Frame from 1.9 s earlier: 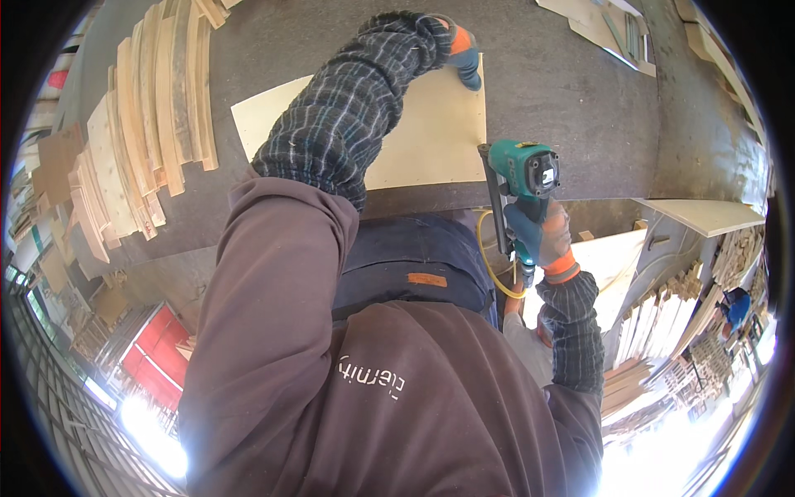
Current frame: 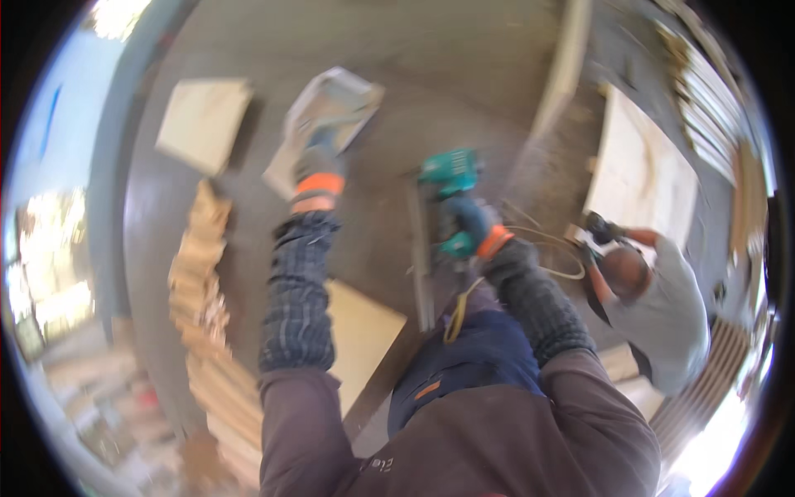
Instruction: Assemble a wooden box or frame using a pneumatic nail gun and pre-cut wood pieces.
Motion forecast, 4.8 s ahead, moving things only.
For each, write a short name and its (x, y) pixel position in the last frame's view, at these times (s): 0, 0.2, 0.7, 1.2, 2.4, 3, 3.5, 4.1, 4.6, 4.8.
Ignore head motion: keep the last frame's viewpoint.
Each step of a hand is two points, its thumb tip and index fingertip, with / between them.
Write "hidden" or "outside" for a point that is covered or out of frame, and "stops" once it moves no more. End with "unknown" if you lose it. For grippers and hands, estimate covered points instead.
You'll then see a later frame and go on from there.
teal pneumatic nail gun: (447, 205) (443, 200) (457, 200) (453, 226) (432, 292) (461, 287) (465, 286) (454, 279) (450, 303) (461, 297)
silver strip of nails: hidden hidden hidden (376, 224) (403, 280) hidden hidden hidden hidden hidden
left hand: (338, 145)/(337, 131) (313, 139)/(318, 122) (315, 147)/(314, 145) (372, 224)/(370, 236) (402, 284)/(400, 287) (358, 284)/(369, 269) (394, 394)/(379, 353) (380, 323)/(376, 296) (388, 329)/(386, 312) (346, 333)/(336, 323)
right hand: (449, 239)/(455, 225) (431, 226)/(430, 225) (435, 214)/(437, 223) (462, 225)/(455, 221) (468, 276)/(441, 268) (451, 275)/(421, 261) (455, 270)/(426, 254) (453, 270)/(452, 279) (492, 280)/(454, 254) (504, 283)/(473, 257)

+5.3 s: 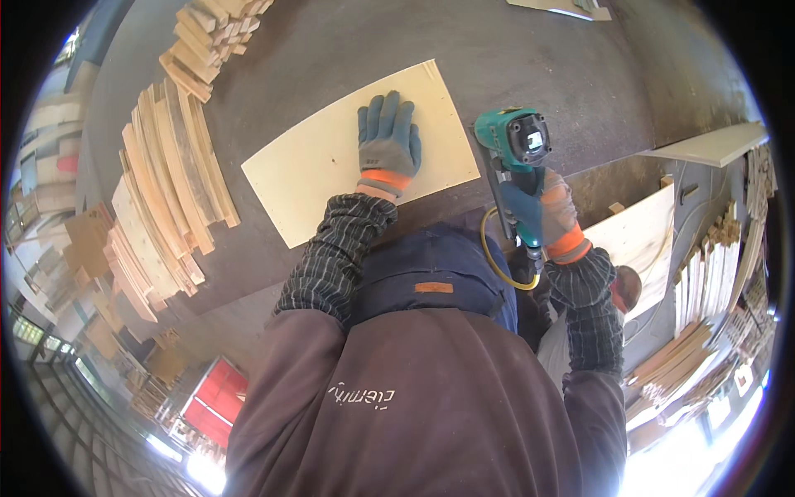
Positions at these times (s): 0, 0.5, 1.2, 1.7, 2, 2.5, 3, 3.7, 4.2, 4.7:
teal pneumatic nail gun: (514, 164) (496, 159) (504, 185) (506, 181) (558, 147) (583, 94) (583, 101) stops
rectangular plywood panel: (354, 152) (344, 157) (341, 162) (341, 163) (341, 163) (355, 164) (345, 184) (382, 153) (384, 152) (373, 162)
long wooden slat: hidden hidden hidden hidden hidden hidden (186, 185) (198, 172) (196, 166) (192, 198)
right hand: (511, 188)/(506, 178) (494, 180)/(493, 172) (502, 204)/(503, 202) (503, 202)/(505, 200) (551, 168)/(553, 156) (588, 118)/(599, 92) (477, 123)/(475, 99) (500, 82)/(500, 92) (508, 84)/(503, 94) (504, 96)/(501, 100)

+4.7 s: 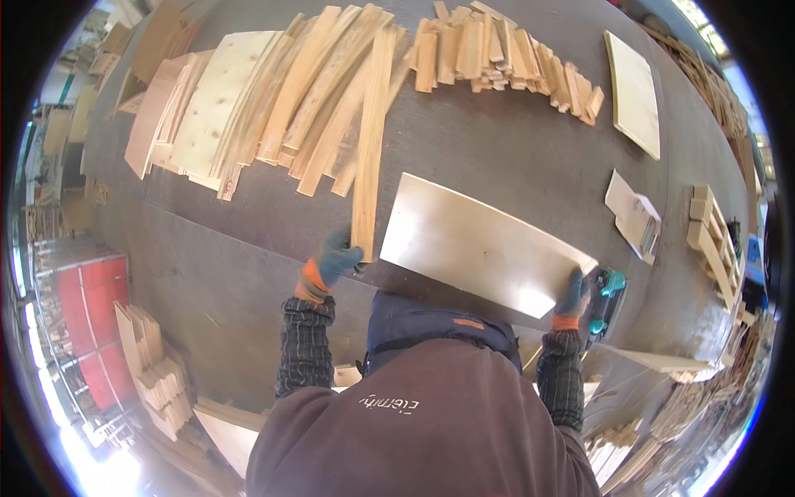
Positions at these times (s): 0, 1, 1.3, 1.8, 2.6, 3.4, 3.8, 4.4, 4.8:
rectangular plywood panel: (482, 246) (483, 240) (482, 245) (479, 252) (472, 258) (475, 256) (474, 255) (471, 249) (466, 248)
long wooden slat: (371, 139) (466, 184) (496, 200) (496, 209) (481, 215) (484, 216) (483, 217) (485, 215) (482, 176)
left hand: (367, 249)/(372, 238) (413, 148)/(415, 146) (404, 163)/(404, 163) (401, 185)/(400, 176) (393, 208)/(388, 203) (395, 208)/(398, 190) (396, 210)/(403, 194) (407, 203)/(409, 186) (386, 187)/(371, 175)
right hand: (581, 270)/(572, 269) (558, 250)/(561, 250) (559, 253)/(563, 253) (554, 248)/(565, 237) (555, 250)/(562, 249) (555, 258)/(562, 250) (557, 259)/(562, 250) (562, 253)/(570, 243) (572, 215)/(580, 202)

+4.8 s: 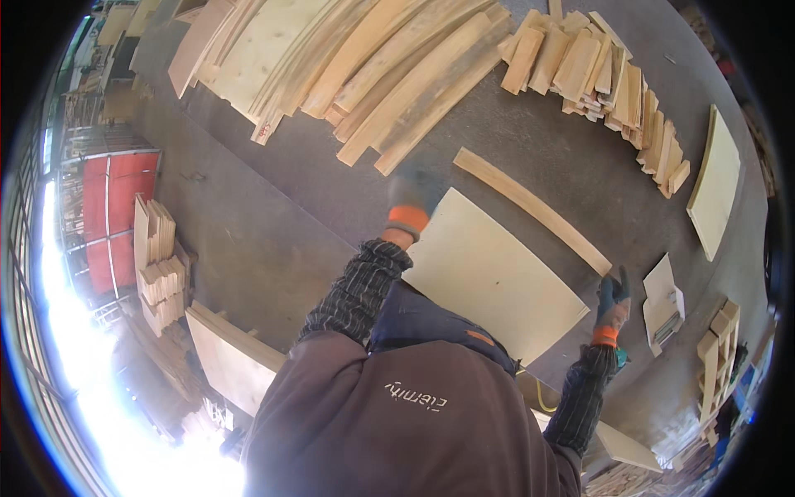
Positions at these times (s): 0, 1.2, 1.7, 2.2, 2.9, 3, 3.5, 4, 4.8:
long wooden slat with grey streaks: (404, 47) (404, 47) (404, 47) (404, 47) (408, 40) (403, 41) (539, 154) (537, 216) (531, 241)
left hand: (437, 179)/(426, 159) (403, 149)/(403, 155) (394, 147)/(391, 152) (396, 157)/(384, 159) (368, 94)/(356, 95) (371, 99)/(358, 97) (411, 160)/(412, 151) (447, 159)/(451, 152) (454, 177)/(458, 172)
right hand: (610, 280)/(623, 270) (578, 291)/(592, 276) (564, 307)/(576, 294) (561, 314)/(571, 301) (562, 320)/(570, 310) (561, 320)/(568, 309) (586, 318)/(600, 309) (600, 300)/(616, 296) (591, 295)/(596, 290)

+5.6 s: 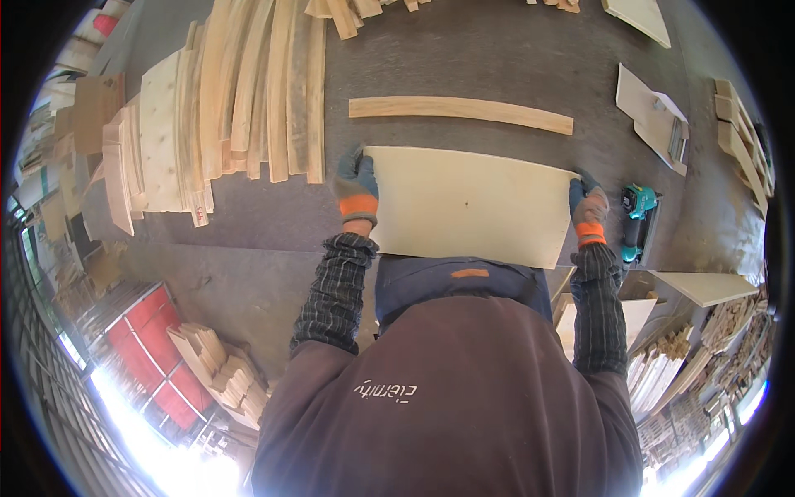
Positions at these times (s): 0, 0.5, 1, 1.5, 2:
rectangular plywood panel: (470, 205) (468, 206) (468, 207) (479, 207) (487, 206)
long wooden slat with grey streaks: (472, 152) (469, 151) (470, 152) (495, 153) hidden
left hand: (369, 157)/(363, 145) (369, 162)/(365, 154) (374, 165)/(370, 156) (404, 154)/(399, 141) (515, 167)/(518, 158)

